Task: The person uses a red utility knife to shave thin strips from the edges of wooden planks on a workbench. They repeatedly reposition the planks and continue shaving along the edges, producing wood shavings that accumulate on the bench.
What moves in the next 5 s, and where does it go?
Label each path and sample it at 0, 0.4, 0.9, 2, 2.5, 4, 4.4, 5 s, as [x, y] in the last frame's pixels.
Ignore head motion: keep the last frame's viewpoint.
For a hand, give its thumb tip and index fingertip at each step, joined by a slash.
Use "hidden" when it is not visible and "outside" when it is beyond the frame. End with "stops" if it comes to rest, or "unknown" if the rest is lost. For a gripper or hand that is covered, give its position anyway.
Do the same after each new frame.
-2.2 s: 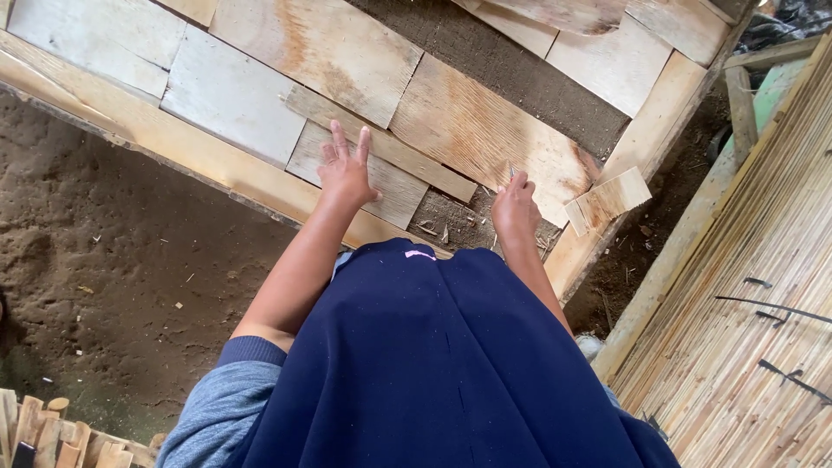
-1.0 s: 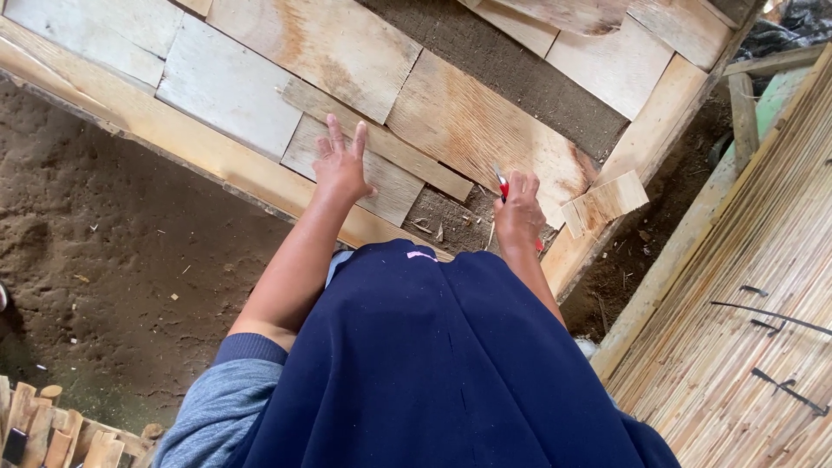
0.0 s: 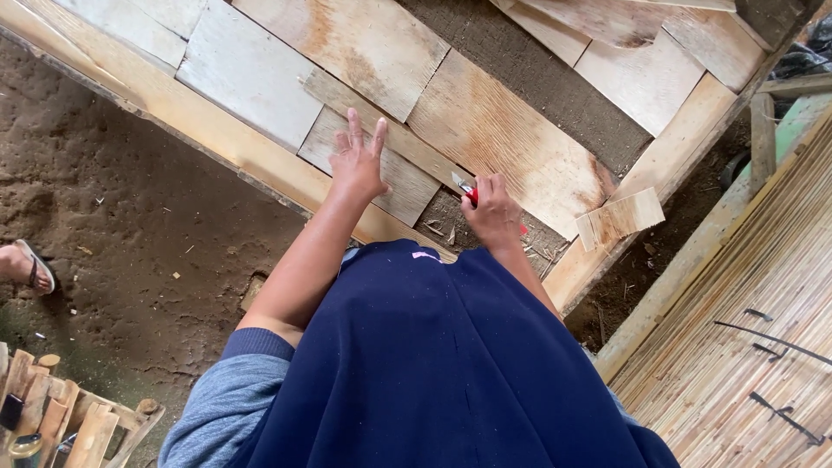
red utility knife: [474, 196] [474, 195] [472, 193] [399, 115] [355, 92] [402, 126] [423, 141] [445, 158]
long narrow wooden strip: [391, 133] [391, 133] [392, 134] [376, 128] [372, 129] [375, 126] [378, 127] [382, 134]
left hand: [387, 194]/[381, 124] [387, 193]/[381, 123] [401, 167]/[382, 125] [405, 158]/[362, 114] [403, 162]/[354, 110] [408, 159]/[355, 109] stops
right hand: [465, 199]/[477, 185] [467, 199]/[478, 184] [465, 200]/[476, 185] [394, 131]/[406, 121] [365, 115]/[358, 78] [417, 148]/[406, 118] [438, 154]/[425, 134] [470, 173]/[454, 152]

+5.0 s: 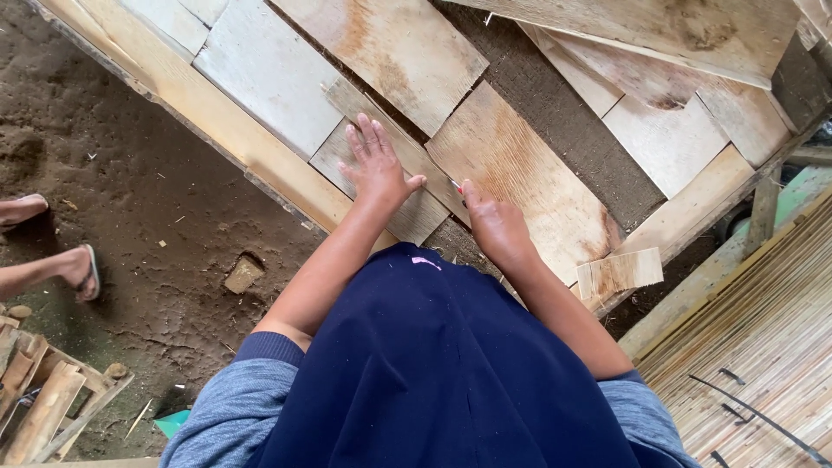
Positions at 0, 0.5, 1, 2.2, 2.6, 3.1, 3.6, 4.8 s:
red utility knife: [460, 191] [482, 211] [414, 146] [443, 176] [476, 206] [452, 170] [500, 155] [540, 222]
long narrow wooden strip: [399, 152] [405, 158] [393, 148] [395, 149] [404, 156] [404, 156] [410, 155] [581, 145]
left hand: [425, 185]/[375, 126] [423, 184]/[374, 125] [421, 186]/[374, 128] [422, 184]/[375, 127] [421, 185]/[374, 127] [419, 185]/[374, 129] [419, 185]/[372, 127] [384, 173]/[371, 128]
right hand: [483, 211]/[470, 186] [505, 235]/[489, 208] [427, 169]/[416, 134] [465, 194]/[452, 178] [496, 231]/[485, 210] [460, 185]/[461, 175] [489, 150]/[495, 158] [518, 223]/[534, 220]

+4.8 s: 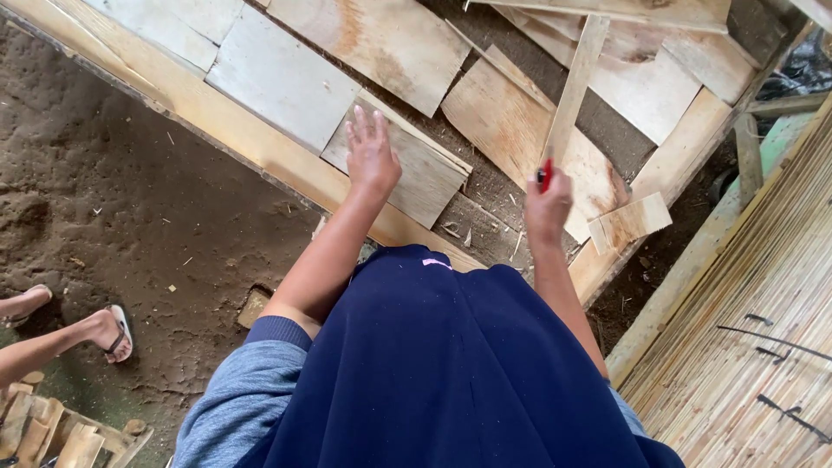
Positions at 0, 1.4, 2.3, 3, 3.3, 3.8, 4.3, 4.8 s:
red utility knife: [546, 175] [448, 106] [442, 101] [440, 104] [438, 105] [437, 91] [351, 15] outside
left hand: [392, 158]/[375, 117] [366, 59]/[355, 23] unknown
right hand: [526, 180]/[539, 175] [428, 108]/[439, 114] [420, 110]/[432, 109] [417, 113]/[434, 108] [417, 115]/[435, 107] [422, 105]/[438, 95] [352, 36]/[352, 13] [314, 3]/outside

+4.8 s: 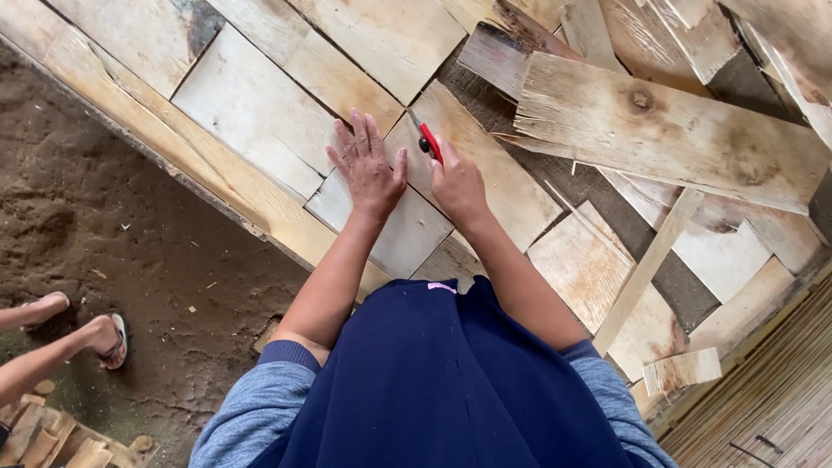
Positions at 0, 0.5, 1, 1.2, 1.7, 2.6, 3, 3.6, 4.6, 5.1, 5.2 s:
red utility knife: [429, 140] [429, 139] [432, 137] [446, 128] [449, 123] [417, 140] [436, 159] [447, 273] [324, 127] [299, 63] [300, 62]
left hand: [405, 154]/[369, 118] [406, 153]/[368, 117] [406, 152]/[367, 116] [413, 139]/[380, 101] [432, 115]/[411, 72] [386, 114]/[346, 85] [413, 141]/[383, 105] [438, 310]/[422, 276] [283, 134]/[275, 105] [248, 64]/[251, 42] [252, 66]/[256, 46]
right hand: [435, 163]/[434, 137] [438, 162]/[433, 134] [442, 161]/[437, 134] [451, 152]/[451, 123] [451, 146]/[455, 118] [422, 161]/[425, 133] [439, 181]/[441, 153] [443, 291]/[446, 273] [331, 151]/[331, 123] [302, 88]/[306, 59] [303, 87]/[307, 59]

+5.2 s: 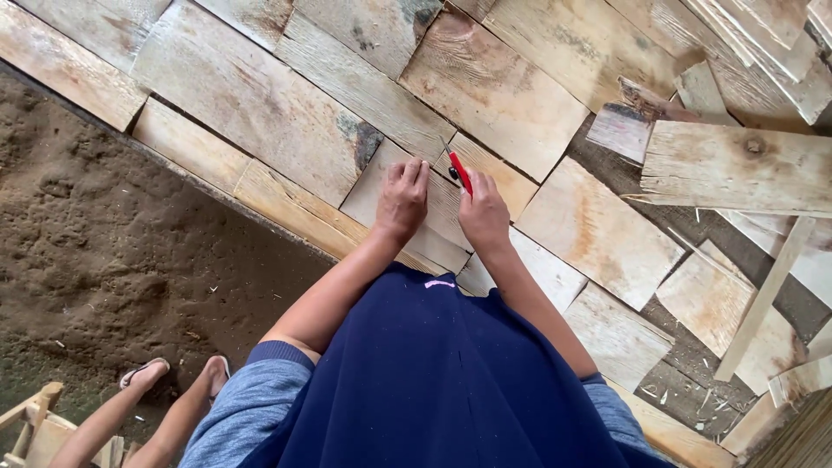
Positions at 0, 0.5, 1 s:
red utility knife: [459, 170] [491, 180] [562, 173]
left hand: [421, 181]/[426, 165] [449, 177]/[454, 153] [510, 144]/[516, 108]
right hand: [464, 191]/[465, 167] [493, 202]/[497, 178] [557, 195]/[571, 171]

